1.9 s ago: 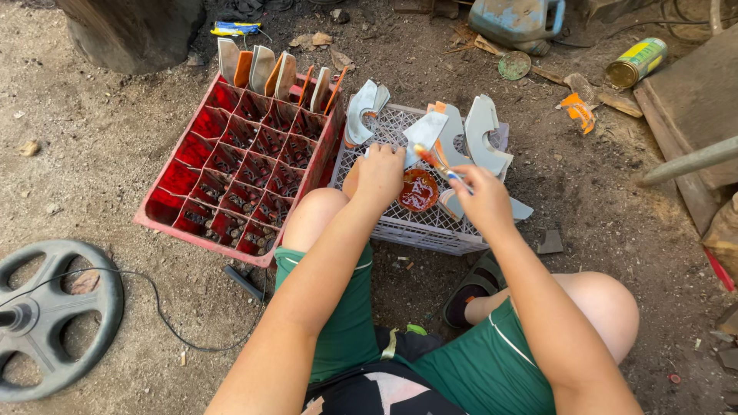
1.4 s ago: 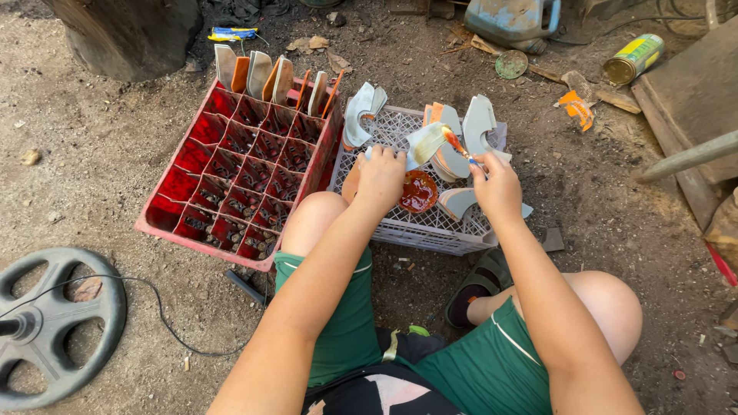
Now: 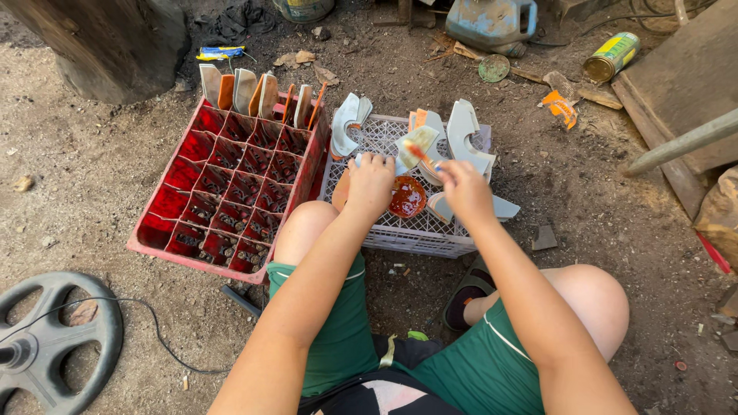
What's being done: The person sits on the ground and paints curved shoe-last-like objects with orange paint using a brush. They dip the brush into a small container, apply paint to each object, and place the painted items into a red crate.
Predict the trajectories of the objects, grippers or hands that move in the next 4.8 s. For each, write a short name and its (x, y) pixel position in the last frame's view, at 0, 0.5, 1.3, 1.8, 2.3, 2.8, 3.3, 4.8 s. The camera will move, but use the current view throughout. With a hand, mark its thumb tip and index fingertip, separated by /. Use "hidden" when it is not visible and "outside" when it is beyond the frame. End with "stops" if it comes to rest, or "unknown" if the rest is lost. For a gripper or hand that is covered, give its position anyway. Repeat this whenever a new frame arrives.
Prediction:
orange-stained toothbrush: (430, 163) (460, 165) (447, 149) (435, 161) (444, 134) (454, 129) (433, 147) (419, 153)
curved pale grey hook-shaped piece: (407, 156) (403, 152) (407, 158) (408, 155) (392, 142) (396, 142) (386, 138) (397, 152)
left hand: (383, 187)/(388, 162) (383, 180)/(387, 157) (388, 182)/(390, 167) (390, 182)/(392, 165) (376, 141)/(400, 145) (379, 145)/(404, 149) (368, 137)/(398, 141) (383, 146)/(406, 155)
right hand: (440, 173)/(442, 167) (477, 177)/(471, 178) (454, 164)/(456, 156) (449, 175)/(448, 166) (453, 152)/(450, 144) (454, 152)/(454, 143) (445, 161)/(444, 150) (439, 165)/(440, 154)

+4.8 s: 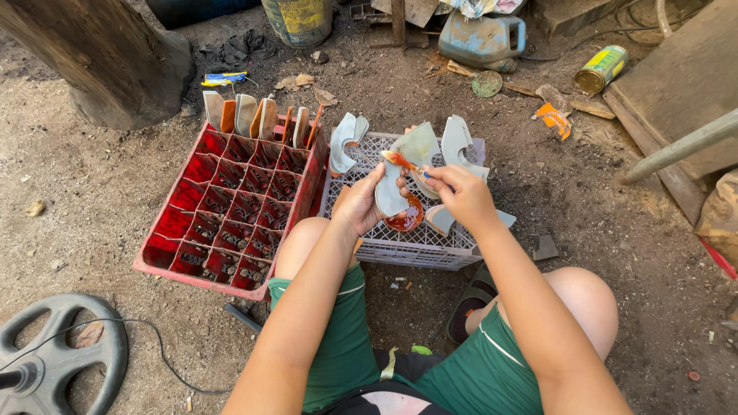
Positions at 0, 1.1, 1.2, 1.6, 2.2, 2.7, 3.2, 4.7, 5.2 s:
orange-stained toothbrush: (414, 168) (459, 139) (479, 134) (446, 138) (494, 126) (468, 130) (465, 146) (421, 201) (433, 210)
curved pale grey hook-shaped piece: (393, 168) (392, 158) (386, 148) (390, 150) (422, 149) (425, 183) (392, 176) (408, 177) (405, 176)
left hand: (379, 163)/(402, 170) (374, 162)/(401, 162) (372, 165)/(395, 156) (387, 165)/(403, 150) (379, 165)/(339, 152) (389, 194)/(414, 166) (376, 201)/(376, 181) (384, 195)/(392, 173) (381, 187)/(387, 172)
right hand: (435, 179)/(434, 169) (461, 157)/(461, 146) (479, 154)/(477, 142) (441, 160)/(422, 182) (454, 156)/(459, 166) (450, 168)/(456, 179) (471, 165)/(465, 167) (443, 209)/(434, 199) (441, 213)/(434, 210)

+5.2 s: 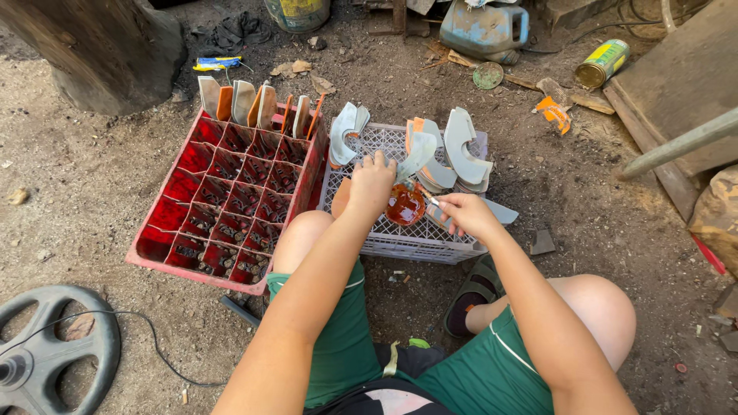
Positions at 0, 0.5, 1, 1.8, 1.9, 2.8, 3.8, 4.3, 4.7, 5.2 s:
orange-stained toothbrush: (435, 202) (445, 168) (427, 192) (460, 171) (450, 173) (458, 168) (424, 200) (449, 175) (434, 187) (440, 178)
curved pale grey hook-shaped piece: (408, 166) (410, 174) (407, 179) (410, 186) (405, 181) (399, 171) (402, 179) (381, 189) (397, 193) (401, 198)
left hand: (383, 177)/(389, 162) (386, 187)/(398, 166) (378, 183)/(392, 173) (377, 186)/(393, 178) (373, 187)/(391, 175) (375, 186)/(386, 171) (402, 191)/(409, 184) (370, 198)/(391, 188) (387, 197)/(410, 197) (390, 199)/(410, 197)
right hand: (444, 205)/(436, 201) (453, 187)/(450, 175) (448, 199)/(442, 186) (466, 187)/(464, 176) (462, 187)/(459, 175) (462, 185)/(461, 172) (430, 208)/(426, 205) (462, 192)/(455, 179) (450, 200)/(446, 186) (451, 193)/(446, 181)

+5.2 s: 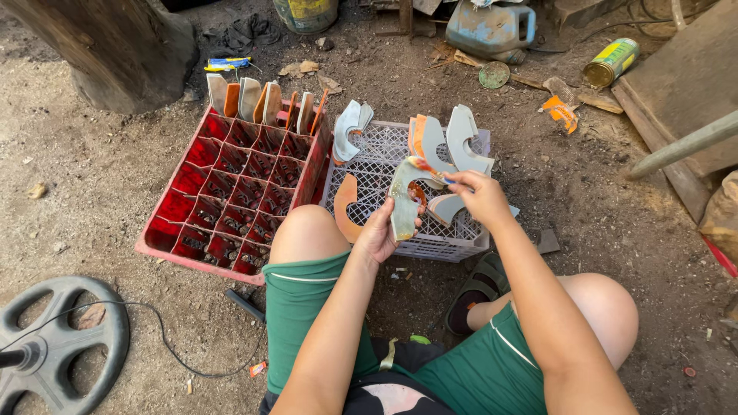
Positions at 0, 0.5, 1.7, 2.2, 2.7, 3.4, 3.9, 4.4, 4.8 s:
orange-stained toothbrush: (439, 175) (454, 167) (448, 158) (445, 160) (437, 173) (451, 171) (443, 173) (456, 158) (453, 169)
curved pale grey hook-shaped piece: (400, 194) (398, 191) (392, 190) (393, 189) (399, 195) (383, 184) (392, 191) (399, 193) (399, 193)
left hand: (390, 195)/(409, 193) (386, 197)/(408, 193) (379, 196)/(404, 191) (381, 199)/(406, 193) (390, 205)/(413, 197) (372, 197)/(395, 187) (379, 203)/(407, 195) (385, 200)/(410, 196) (385, 198)/(409, 197)
right hand: (450, 189)/(445, 178) (468, 179)/(458, 169) (461, 171)/(451, 161) (454, 179)/(453, 167) (454, 181)/(451, 169) (458, 190)/(456, 180) (461, 178)/(459, 168) (467, 171)/(462, 157) (469, 173)/(459, 168)

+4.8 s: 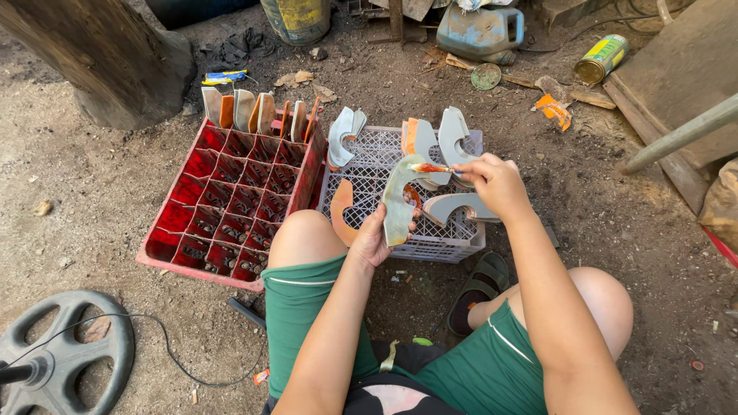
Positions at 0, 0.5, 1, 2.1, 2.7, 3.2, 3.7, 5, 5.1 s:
orange-stained toothbrush: (446, 171) (429, 179) (452, 167) (411, 196) (416, 198) (424, 174) (445, 188) (423, 173) (415, 172)
curved pale grey hook-shaped piece: (394, 196) (392, 197) (382, 188) (365, 151) (364, 150) (367, 147) (366, 146) (355, 141) (357, 141)
left hand: (380, 202)/(405, 200) (380, 204)/(405, 199) (370, 199)/(394, 192) (353, 153)/(382, 153) (350, 160)/(379, 151) (365, 155)/(376, 149) (365, 151)/(374, 147) (352, 145)/(364, 141) (353, 145)/(368, 141)
right hand: (462, 174)/(452, 170) (449, 184)/(443, 173) (458, 178)/(455, 166) (417, 214)/(424, 186) (427, 210)/(430, 192) (445, 183)/(442, 176) (468, 199)/(463, 194) (439, 195)/(438, 182) (430, 196)/(429, 182)

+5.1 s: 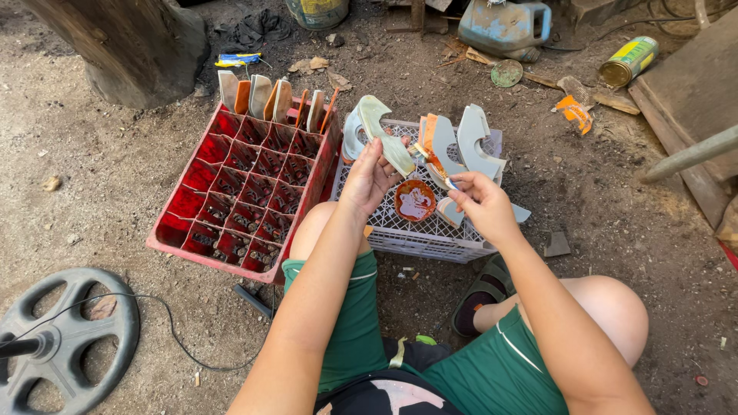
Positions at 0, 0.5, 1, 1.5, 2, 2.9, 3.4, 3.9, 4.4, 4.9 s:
orange-stained toothbrush: (439, 171) (431, 186) (440, 186) (445, 186) (449, 177) (426, 199) (417, 204) stops
curved pale grey hook-shaped piece: (379, 135) (372, 135) (389, 139) (398, 144) (399, 144) (376, 140) (335, 144) (232, 118) (211, 112) (217, 111)
left hand: (375, 139)/(390, 135) (373, 137)/(379, 133) (380, 146)/(402, 141) (384, 149)/(413, 149) (389, 153)/(412, 150) (373, 157)/(391, 147) (333, 149)/(351, 138) (231, 118)/(247, 103) (211, 110)/(225, 95) (234, 152)/(244, 149)
right hand: (451, 195)/(451, 181) (444, 205)/(439, 195) (452, 206)/(451, 190) (453, 198)/(456, 187) (460, 186)/(465, 177) (429, 199)/(443, 197) (413, 184)/(424, 175) (254, 89)/(260, 90) (205, 79)/(211, 72) (206, 87)/(201, 81)

